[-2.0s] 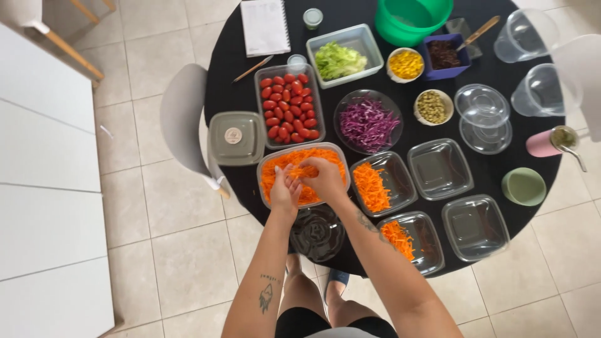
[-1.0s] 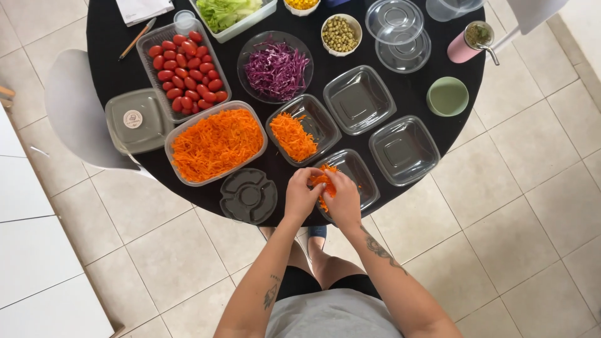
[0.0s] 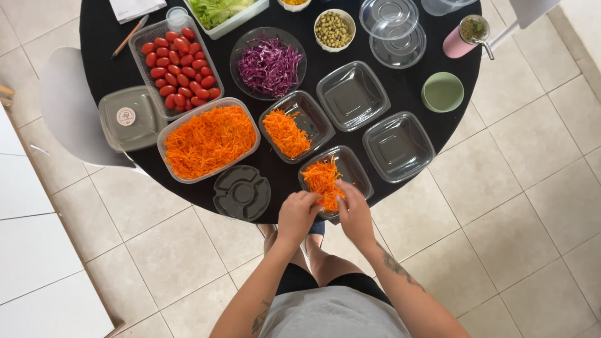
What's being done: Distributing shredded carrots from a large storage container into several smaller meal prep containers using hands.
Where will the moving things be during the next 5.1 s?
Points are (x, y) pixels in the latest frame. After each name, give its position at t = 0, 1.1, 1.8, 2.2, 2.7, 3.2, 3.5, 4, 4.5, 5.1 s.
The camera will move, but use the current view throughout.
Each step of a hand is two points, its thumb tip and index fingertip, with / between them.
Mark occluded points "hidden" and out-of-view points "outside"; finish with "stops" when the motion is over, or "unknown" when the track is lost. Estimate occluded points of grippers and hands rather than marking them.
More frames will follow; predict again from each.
handful of shredded carrots: (322, 181) (321, 179) (329, 184) (326, 183) (312, 182) stops
left hand: (320, 208)/(319, 202) (311, 189)/(314, 175) (322, 190)/(324, 183) (320, 190)/(323, 183) (307, 197)/(291, 175) (325, 208)/(320, 208) (314, 206)/(306, 202) (312, 202)/(308, 201) (309, 204)/(309, 205) (307, 202)/(291, 182)
right hand: (339, 198)/(334, 182) (321, 208)/(315, 193) (331, 218)/(324, 212) (333, 213)/(325, 205) (322, 168)/(319, 162) (336, 208)/(333, 178) (329, 206)/(332, 183) (310, 202)/(311, 179) (302, 205)/(305, 174) (328, 174)/(319, 162)

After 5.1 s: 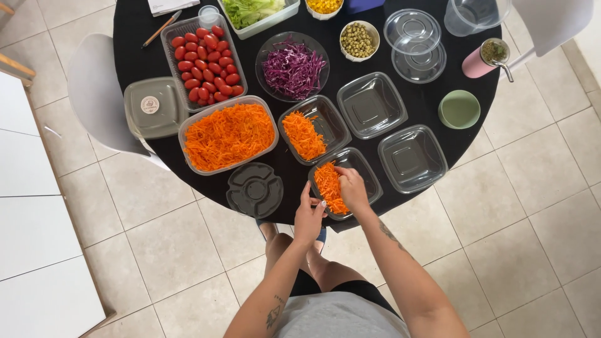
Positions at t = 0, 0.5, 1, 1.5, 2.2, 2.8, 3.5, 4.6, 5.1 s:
left hand: (322, 204)/(307, 183) (333, 208)/(328, 207) (323, 202)/(316, 199) (315, 205)/(315, 209) (276, 137)/(283, 140) (274, 138)/(280, 138) (271, 145)/(277, 145) (243, 226)/(245, 218) (234, 213)/(235, 207)
right hand: (343, 179)/(334, 167) (354, 194)/(349, 186) (344, 184)/(349, 175) (350, 192)/(347, 174) (297, 123)/(306, 119) (291, 151)/(295, 125) (295, 136)/(297, 130) (235, 143)/(225, 145) (230, 140)/(223, 130)

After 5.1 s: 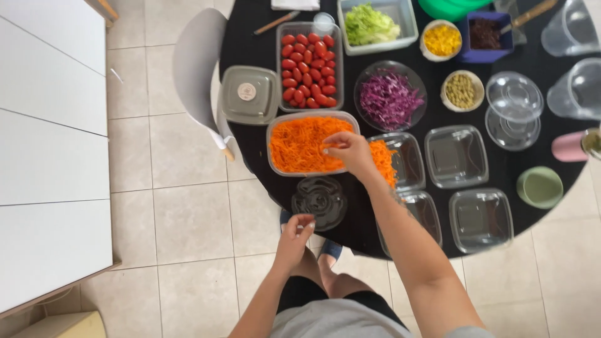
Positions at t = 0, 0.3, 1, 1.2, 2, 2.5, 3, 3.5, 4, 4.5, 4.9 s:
pinch of shredded carrots: (328, 148) (401, 206) (410, 217) hidden hidden hidden hidden hidden hidden hidden hidden
left hand: (313, 224)/(312, 217) (353, 224)/(351, 218) (402, 212)/(407, 206) (399, 212)/(404, 208) (405, 221)/(405, 216) (403, 235)/(389, 243) (441, 268)/(433, 268) (322, 306)/(320, 298) outside outside outside
right hand: (329, 152)/(325, 141) (398, 212)/(397, 198) (404, 240)/(403, 229) (400, 233)/(400, 220) (399, 262)/(408, 243) (417, 253)/(413, 249) (429, 275)/(417, 258) (414, 317)/(414, 296) outside outside outside

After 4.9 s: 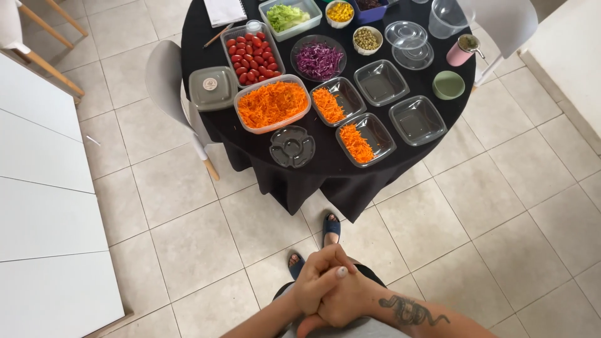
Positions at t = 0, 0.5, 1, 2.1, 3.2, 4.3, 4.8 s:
clear square meal prep container: (365, 140) (365, 140) (365, 140) (357, 141) stops
left hand: (344, 266)/(350, 271) (338, 201)/(356, 214) (342, 147)/(339, 147) (337, 148)/(338, 144) (513, 99)/(512, 134) unknown
right hand: (311, 332)/(307, 293) (338, 248)/(339, 247) (399, 151)/(398, 152) (362, 112)/(348, 106) (380, 155)/(378, 154) unknown

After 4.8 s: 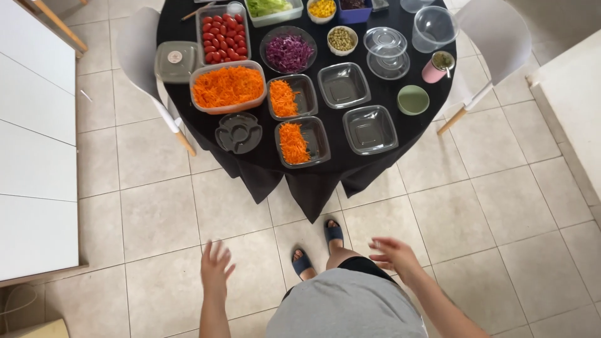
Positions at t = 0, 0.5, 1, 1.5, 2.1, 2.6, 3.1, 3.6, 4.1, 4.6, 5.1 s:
clear square meal prep container: (370, 130) (370, 130) (414, 146) (429, 147) (369, 133) (248, 128) (158, 117) (157, 95) (161, 85) (177, 78) (199, 70)
handful of shredded carrots: hidden hidden hidden hidden hidden hidden hidden hidden (219, 82) (224, 71) (207, 44)
left hand: (224, 253)/(216, 245) (348, 196)/(348, 191) (371, 154)/(358, 130) (385, 167)/(393, 152) (359, 144)/(351, 143) (225, 115)/(215, 117) (106, 91)/(116, 99) (105, 66)/(118, 74) (108, 55)/(126, 63) (127, 47)/(144, 55) (152, 40)/(170, 49)
right hand: (373, 247)/(372, 247) (409, 170)/(408, 173) (426, 141)/(418, 140) (440, 150)/(434, 144) (394, 137)/(393, 136) (284, 96)/(281, 85) (227, 86)/(231, 69) (207, 85)/(217, 67) (219, 89)/(222, 77) (219, 75)/(227, 66) (199, 52)/(209, 39)

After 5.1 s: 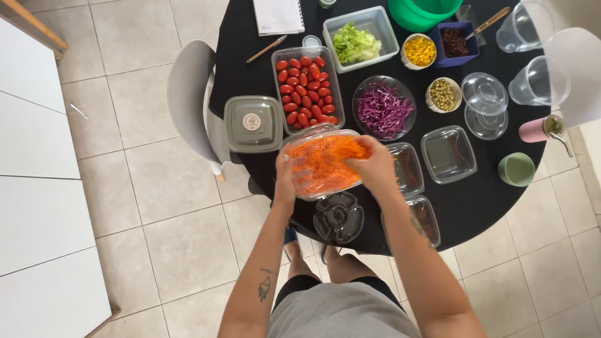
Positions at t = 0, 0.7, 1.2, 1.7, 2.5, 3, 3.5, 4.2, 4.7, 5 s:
clear square meal prep container: (315, 161) (310, 163) (282, 167) (285, 167) (319, 163) (316, 165) (324, 170) (319, 166) (306, 175) (277, 195)
handful of shredded carrots: (350, 151) (295, 169) (268, 172) (270, 174) (305, 166) (300, 164) (305, 170) (300, 169) (284, 177) (259, 202)
small handful of shredded carrots: hidden hidden hidden (335, 168) (324, 152) (305, 170) hidden hidden hidden hidden
left hand: (285, 153)/(287, 145) (279, 160)/(283, 153) (249, 160)/(252, 154) (251, 162)/(252, 157) (296, 148)/(294, 143) (288, 155)/(291, 147) (293, 157)/(296, 148) (282, 162)/(287, 151) (266, 177)/(271, 162) (233, 201)/(240, 184)
right hand: (342, 163)/(349, 141) (301, 191)/(296, 159) (337, 177)/(341, 155) (333, 178)/(333, 164) (313, 165)/(316, 146) (303, 182)/(302, 160) (307, 175)/(305, 158) (311, 184)/(307, 167) (280, 176)/(286, 159) (269, 207)/(258, 196)

